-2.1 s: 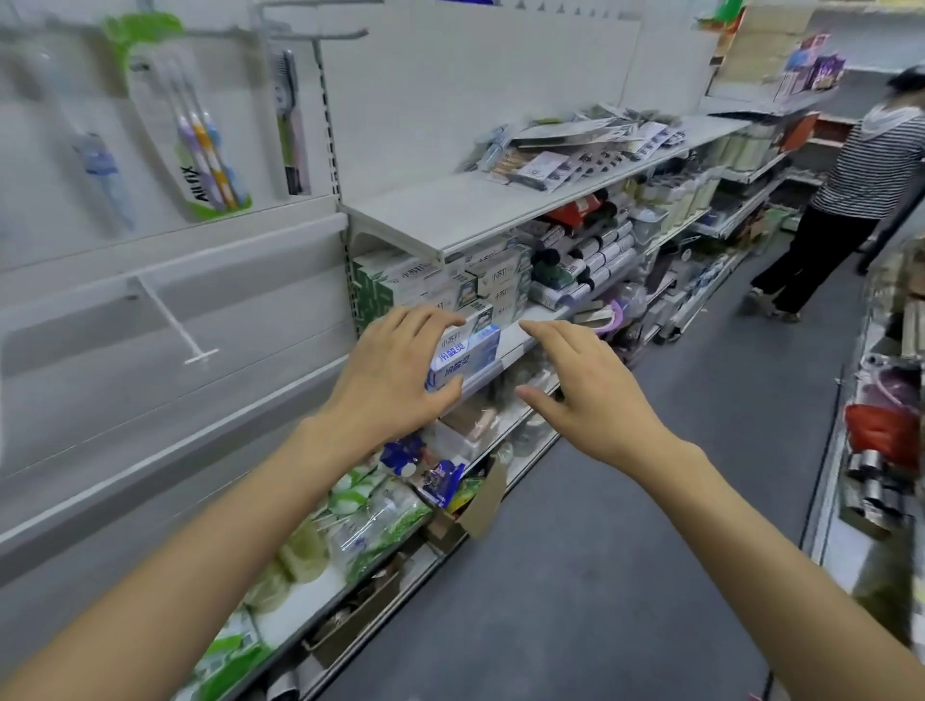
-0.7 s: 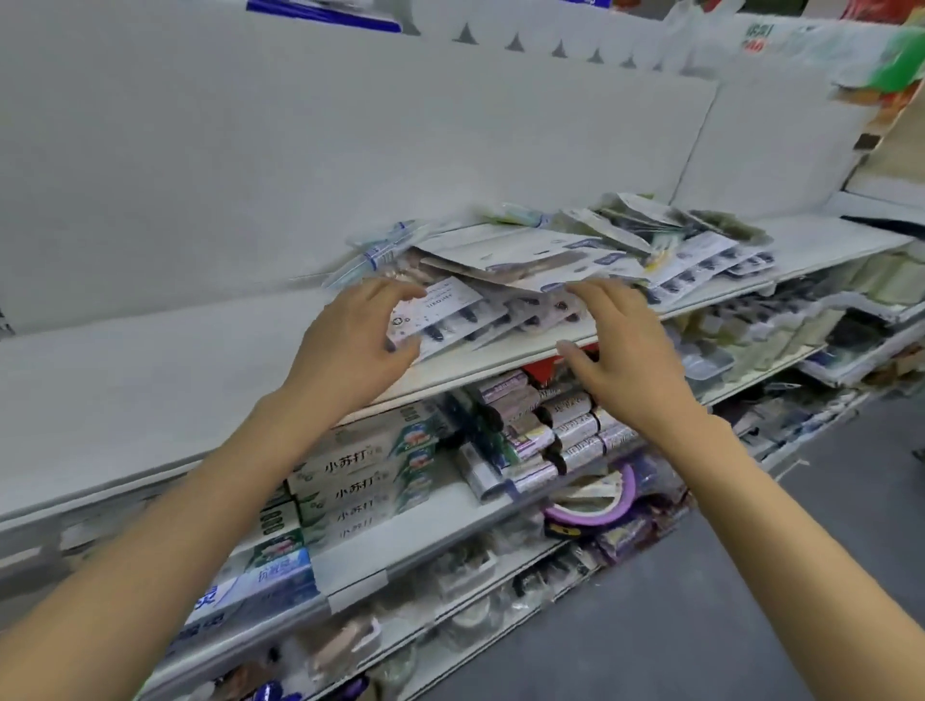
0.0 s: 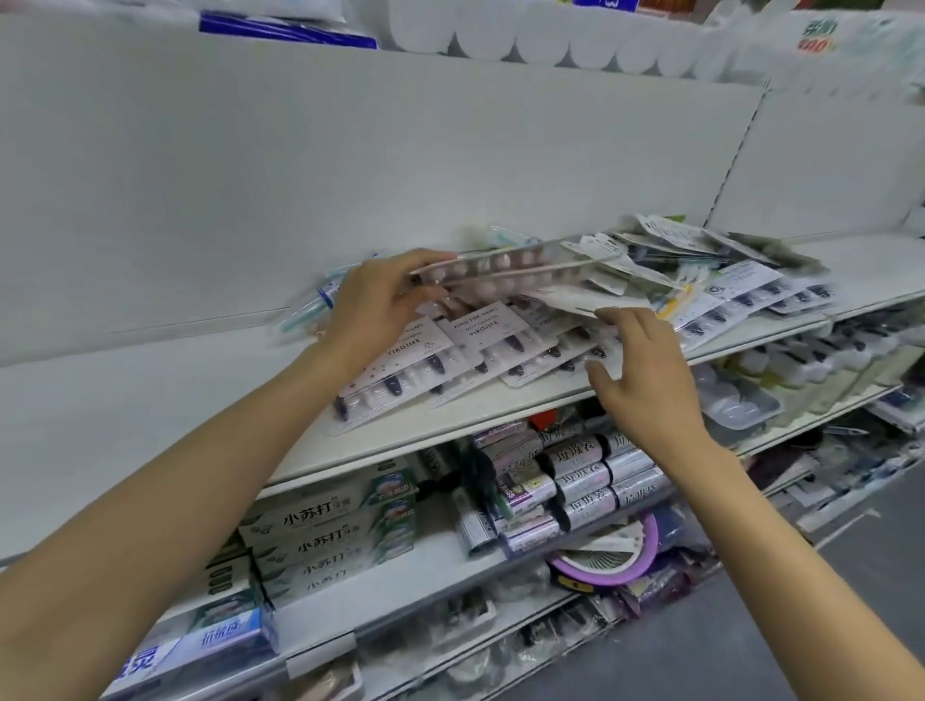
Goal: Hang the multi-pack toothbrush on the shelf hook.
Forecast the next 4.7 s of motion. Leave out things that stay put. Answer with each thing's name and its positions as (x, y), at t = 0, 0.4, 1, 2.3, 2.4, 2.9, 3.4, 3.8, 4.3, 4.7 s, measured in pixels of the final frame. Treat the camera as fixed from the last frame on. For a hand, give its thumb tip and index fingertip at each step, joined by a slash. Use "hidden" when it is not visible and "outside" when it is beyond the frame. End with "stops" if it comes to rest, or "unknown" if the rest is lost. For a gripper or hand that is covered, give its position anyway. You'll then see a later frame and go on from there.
six-pack of toothbrushes: (517, 278) (464, 236) (399, 252) outside hidden hidden hidden hidden hidden hidden
six-pack of toothbrushes: (484, 260) (343, 222) (205, 235) hidden hidden hidden hidden hidden hidden hidden
left hand: (445, 292)/(455, 258) (380, 271)/(367, 241) (272, 309)/(263, 260) unknown
right hand: (591, 364)/(602, 316) (540, 358)/(551, 304) (419, 298)/(437, 263) outside unknown

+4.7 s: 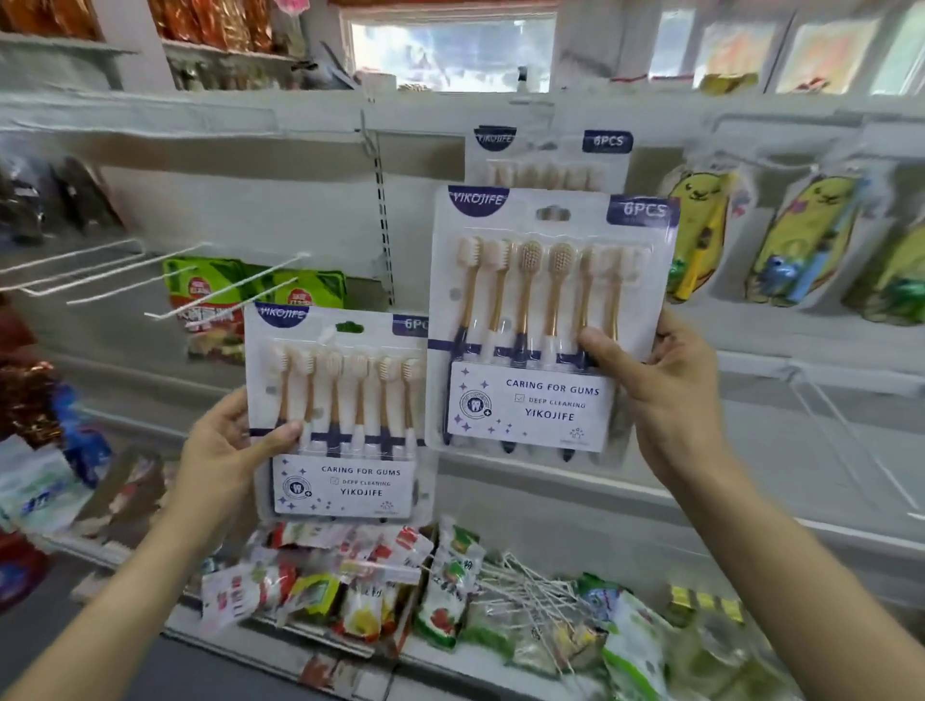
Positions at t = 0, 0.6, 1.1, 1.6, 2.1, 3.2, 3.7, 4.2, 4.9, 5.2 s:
six-pack of toothbrushes: (546, 325) (529, 249) (542, 233) (547, 230) (527, 212) (527, 212) hidden hidden hidden hidden
six-pack of toothbrushes: (344, 419) (348, 426) (343, 441) (392, 422) (469, 388) (532, 276) (534, 249) (537, 241) (540, 228) (533, 224)
left hand: (294, 433)/(288, 392) (302, 435)/(299, 399) (299, 446)/(293, 408) (342, 424)/(333, 385) (411, 403)/(403, 364) (449, 391)/(443, 351) (454, 353)/(448, 314) (476, 326)/(469, 298) (461, 347)/(465, 346) (530, 385)/(538, 376)
right hand: (586, 333)/(598, 303) (567, 260)/(579, 239) (563, 237)/(578, 222) (567, 244)/(585, 242) (564, 315)/(544, 322) (582, 258)/(593, 228) (581, 230)/(591, 205) (574, 213)/(579, 198) (589, 279)/(615, 261) (659, 399)/(672, 357)

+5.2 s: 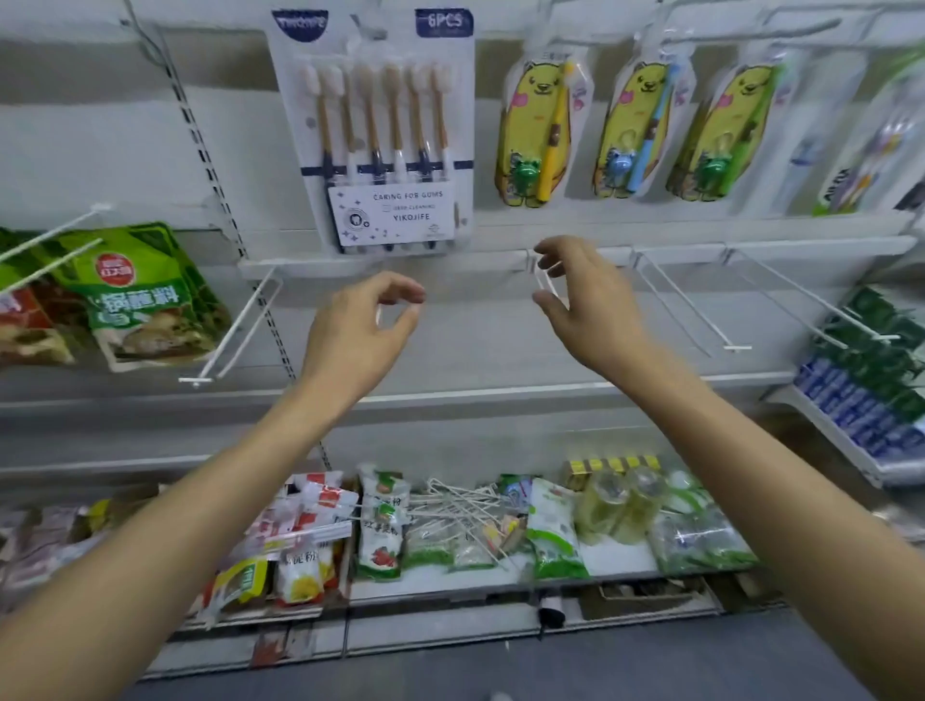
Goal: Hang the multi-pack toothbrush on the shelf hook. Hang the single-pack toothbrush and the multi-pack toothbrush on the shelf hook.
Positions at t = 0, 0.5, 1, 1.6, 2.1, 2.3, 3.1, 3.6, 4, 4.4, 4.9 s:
left hand: (415, 308)/(421, 297) (727, 381)/(730, 318) outside outside outside outside outside outside outside outside outside
right hand: (537, 297)/(541, 255) (803, 407)/(811, 346) outside outside outside outside outside outside outside outside outside

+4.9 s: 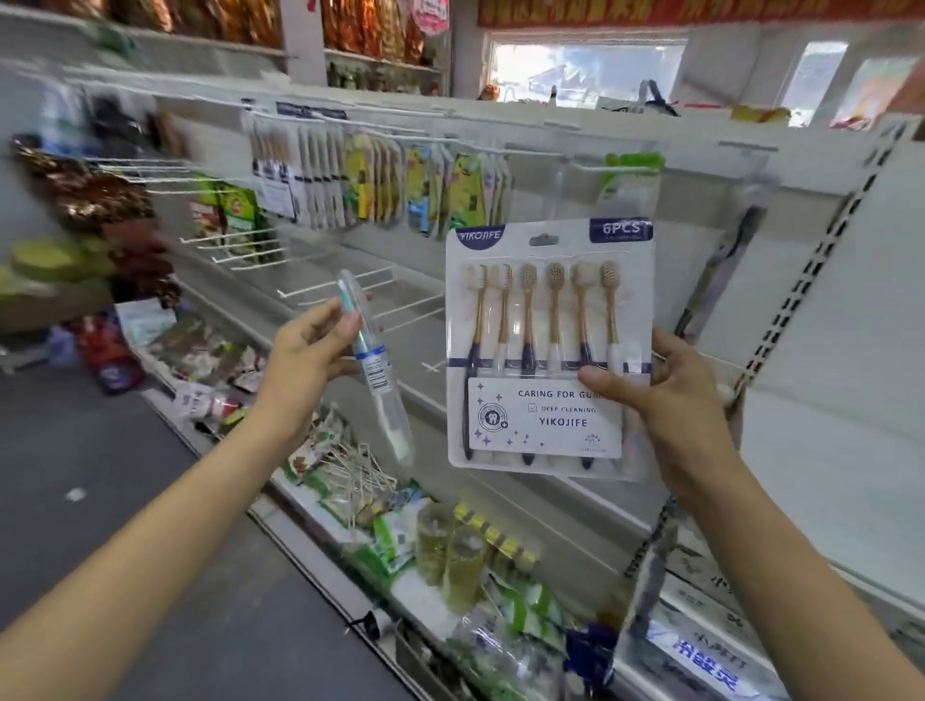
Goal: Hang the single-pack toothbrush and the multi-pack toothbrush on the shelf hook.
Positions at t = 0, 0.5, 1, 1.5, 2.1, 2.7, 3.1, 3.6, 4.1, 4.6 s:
six-pack of toothbrushes: (549, 347) (338, 306) (285, 247) (256, 222) (199, 192) (195, 158) (211, 160) (255, 158) stops
single teal toothbrush in clear case: (376, 367) (197, 378) (188, 337) (191, 311) (147, 286) (115, 280) (125, 278) (139, 278) (176, 258) (289, 262)
left hand: (354, 317)/(369, 302) (171, 322)/(186, 303) (176, 290)/(186, 276) (188, 266)/(193, 256) (142, 244)/(158, 239) (101, 235)/(133, 241) (122, 235)/(137, 239) (133, 241)/(150, 237) (150, 217)/(171, 214) (239, 213)/(253, 216)
right hand: (583, 380)/(598, 336) (353, 329)/(372, 291) (293, 261)/(308, 232) (260, 240)/(275, 213) (199, 207)/(216, 185) (189, 172)/(206, 153) (206, 171)/(225, 156) (251, 172)/(267, 164) (275, 215)/(307, 196) (257, 276)/(269, 261)

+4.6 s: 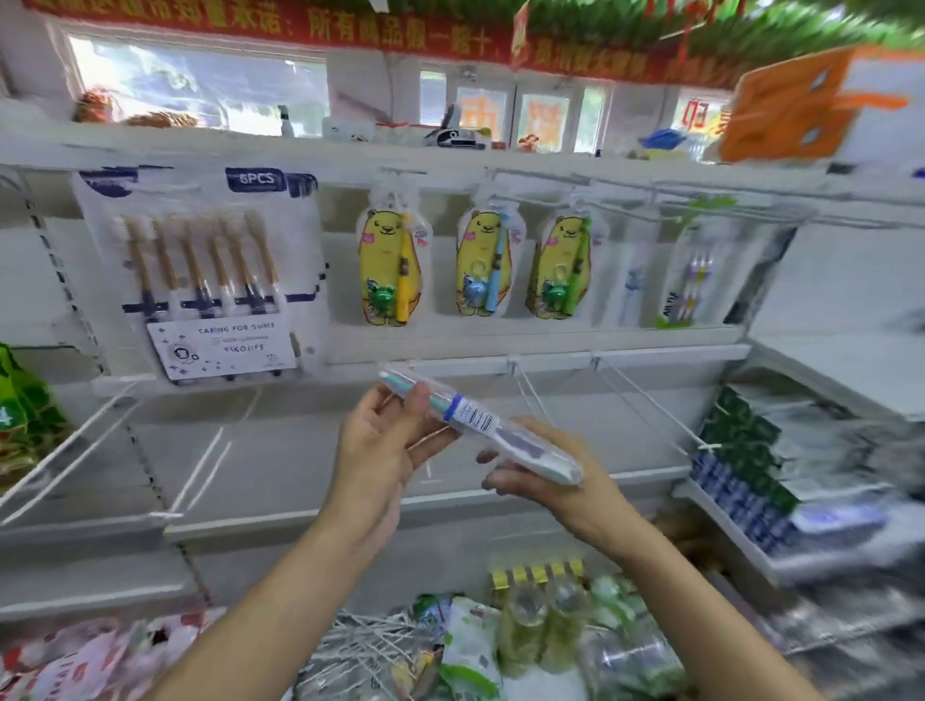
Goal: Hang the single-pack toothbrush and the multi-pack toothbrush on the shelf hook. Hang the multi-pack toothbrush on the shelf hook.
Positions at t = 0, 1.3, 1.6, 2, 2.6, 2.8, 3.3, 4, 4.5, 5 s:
single teal toothbrush in clear case: (481, 425) (782, 320) (763, 318) (749, 317) (670, 287) (653, 279) (645, 271) (646, 288) (646, 288) hidden
left hand: (425, 390)/(429, 384) (768, 371)/(754, 361) (760, 364)/(739, 356) (747, 365)/(730, 355) (664, 321)/(661, 319) (647, 310)/(644, 305) (635, 325)/(621, 323) (803, 405)/(806, 363) outside outside
right hand: (493, 472)/(486, 439) (833, 281)/(788, 281) (805, 281)/(764, 283) (779, 284)/(753, 286) (684, 258)/(669, 267) (665, 250)/(652, 264) (650, 273)/(642, 278) (885, 437)/(882, 392) outside outside

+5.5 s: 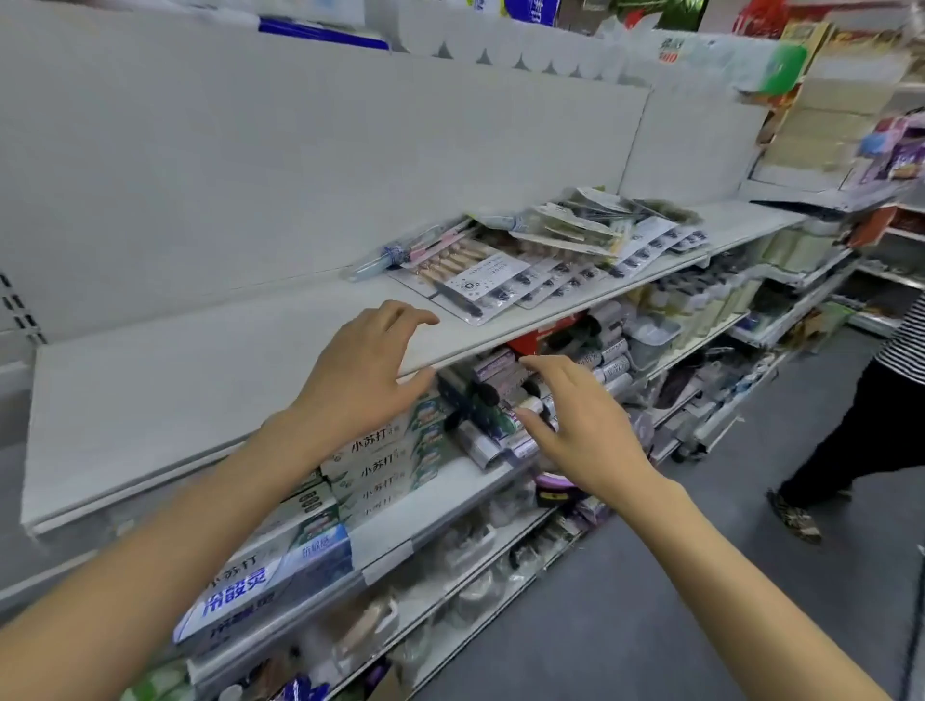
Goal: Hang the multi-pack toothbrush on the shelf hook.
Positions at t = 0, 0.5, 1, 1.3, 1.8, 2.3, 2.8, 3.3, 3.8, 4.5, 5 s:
six-pack of toothbrushes: (471, 278) (471, 278) (481, 275) (500, 274) (505, 284) (459, 273) (443, 218) (360, 252) outside hidden hidden
six-pack of toothbrushes: (564, 244) (564, 244) (553, 246) (552, 250) (554, 239) (567, 176) (577, 123) (468, 159) (203, 357) hidden hidden
left hand: (432, 367)/(435, 319) (449, 292)/(442, 255) (475, 271)/(411, 283) (493, 270)/(453, 267) (478, 273)/(426, 246) (428, 255)/(412, 255) (396, 212)/(374, 195) (276, 272)/(244, 243) unknown
right hand: (519, 407)/(524, 356) (567, 281)/(570, 245) (594, 270)/(583, 245) (587, 276)/(583, 249) (581, 258)/(581, 233) (593, 189)/(594, 192) (607, 135)/(618, 131) (506, 140)/(505, 129) (240, 253)/(222, 232) unknown

